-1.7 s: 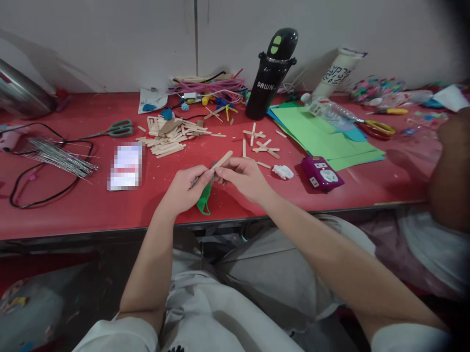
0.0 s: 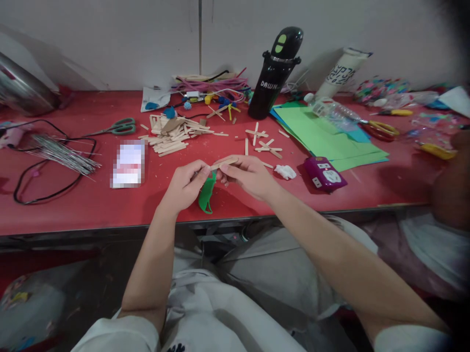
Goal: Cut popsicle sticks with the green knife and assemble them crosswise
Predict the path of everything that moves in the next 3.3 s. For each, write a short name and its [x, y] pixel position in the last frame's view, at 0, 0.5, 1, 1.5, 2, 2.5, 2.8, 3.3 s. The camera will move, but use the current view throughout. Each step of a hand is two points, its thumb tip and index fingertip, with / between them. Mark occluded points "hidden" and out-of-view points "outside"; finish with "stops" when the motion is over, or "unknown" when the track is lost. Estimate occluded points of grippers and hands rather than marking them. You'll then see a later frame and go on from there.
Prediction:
green utility knife: [207, 192] [208, 190] [238, 181] [235, 178] [264, 148] [248, 162] [244, 171] [254, 169]
wooden popsicle stick: [222, 163] [215, 161] [216, 169] [222, 165] [226, 162] [218, 169] [213, 176] [213, 191]
left hand: [211, 169]/[208, 180] [203, 165]/[199, 179] [206, 170]/[200, 182] [209, 168]/[207, 176] [210, 169]/[216, 162] [210, 167]/[207, 177] [202, 168]/[194, 181] [204, 182]/[199, 192]
right hand: [220, 167]/[215, 170] [206, 190]/[205, 185] [236, 171]/[240, 171] [246, 178]/[241, 171] [242, 146]/[249, 141] [226, 164]/[238, 155] [223, 168]/[231, 170] [232, 173]/[230, 172]

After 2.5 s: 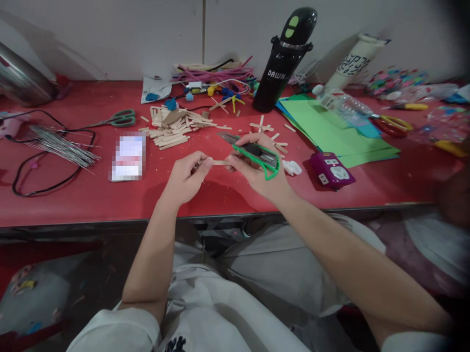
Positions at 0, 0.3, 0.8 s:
green utility knife: [254, 154] [249, 165] [261, 162]
wooden popsicle stick: [221, 162] [215, 170] [215, 185]
left hand: [212, 160]/[209, 171] [204, 162]/[195, 175] [205, 176]/[200, 187]
right hand: [230, 158]/[242, 149] [226, 161]/[235, 164] [236, 167]/[233, 166]

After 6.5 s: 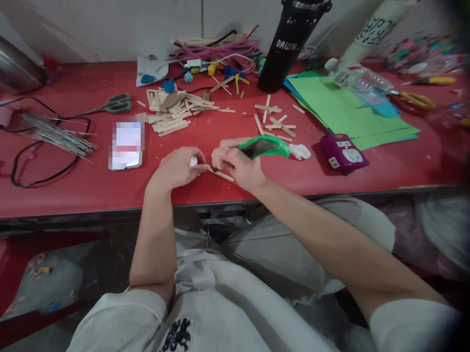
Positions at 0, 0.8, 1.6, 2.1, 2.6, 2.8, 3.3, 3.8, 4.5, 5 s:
green utility knife: [254, 150] [253, 148] [254, 141] [256, 140] [256, 138] [262, 136] [263, 133] [271, 125] [306, 98] [271, 124]
wooden popsicle stick: [222, 175] hidden [221, 173] [222, 174] [220, 166] [226, 165] [228, 168] [228, 168] [227, 173] [224, 163]
right hand: [215, 151]/[234, 167] [216, 149]/[234, 166] [215, 147]/[234, 165] [219, 141]/[239, 158] [252, 106]/[260, 136] [258, 103]/[267, 132] [270, 88]/[267, 132] [260, 87]/[262, 140] [262, 92]/[284, 125] [234, 110]/[252, 142]

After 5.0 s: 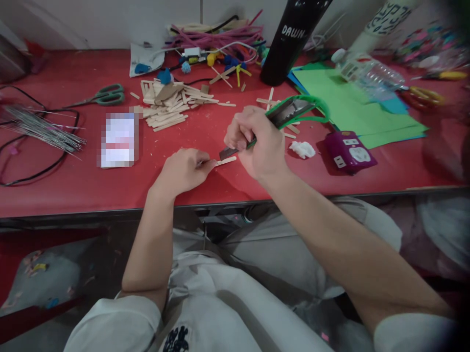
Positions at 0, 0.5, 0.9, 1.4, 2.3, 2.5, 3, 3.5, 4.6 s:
green utility knife: [278, 119] [273, 128] [270, 133] [272, 137] [270, 129] [268, 128] [264, 131] [264, 132] [263, 147]
left hand: [212, 164]/[200, 174] [211, 161]/[207, 172] [213, 162]/[207, 173] [214, 164]/[209, 173] [211, 162]/[208, 164] stops

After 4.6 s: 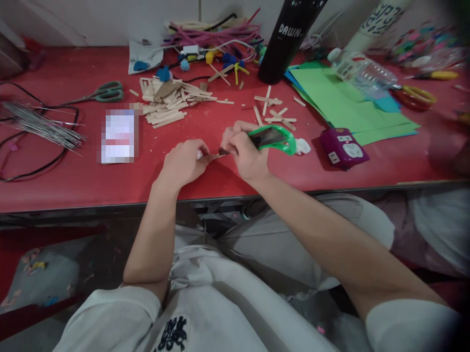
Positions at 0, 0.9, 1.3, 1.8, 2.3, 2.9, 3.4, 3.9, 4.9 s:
green utility knife: [259, 141] [260, 139] [263, 134] [264, 128] [263, 128] [261, 139] [245, 168] [260, 149] [254, 157]
wooden popsicle stick: [218, 155] [216, 156] [215, 158] [215, 157] [215, 158] stops
right hand: [226, 125]/[243, 148] [225, 124]/[241, 147] [227, 121]/[243, 144] [229, 114]/[246, 140] [226, 123]/[242, 143] [226, 128]/[241, 147] [215, 149]/[232, 166] [226, 138]/[240, 156] [223, 141]/[239, 158]

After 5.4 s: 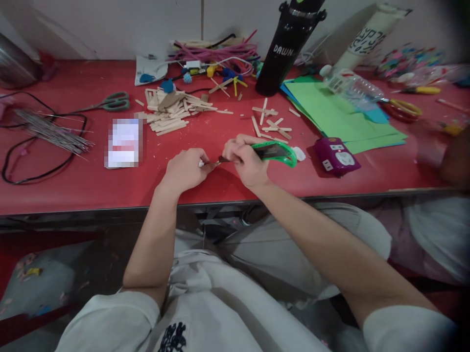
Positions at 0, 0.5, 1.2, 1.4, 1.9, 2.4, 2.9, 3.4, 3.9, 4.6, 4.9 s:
green utility knife: [261, 153] [257, 157] [258, 156] [251, 164] [267, 148] [263, 150] [263, 146] [265, 142] [262, 141] stops
right hand: [227, 148]/[240, 165] [225, 146]/[239, 164] [224, 149]/[237, 167] [222, 151]/[235, 167] [241, 135]/[251, 156] [233, 141]/[245, 158] [228, 136]/[244, 154] [233, 129]/[245, 155] [231, 129]/[242, 154] [226, 130]/[241, 154] [228, 130]/[242, 153]

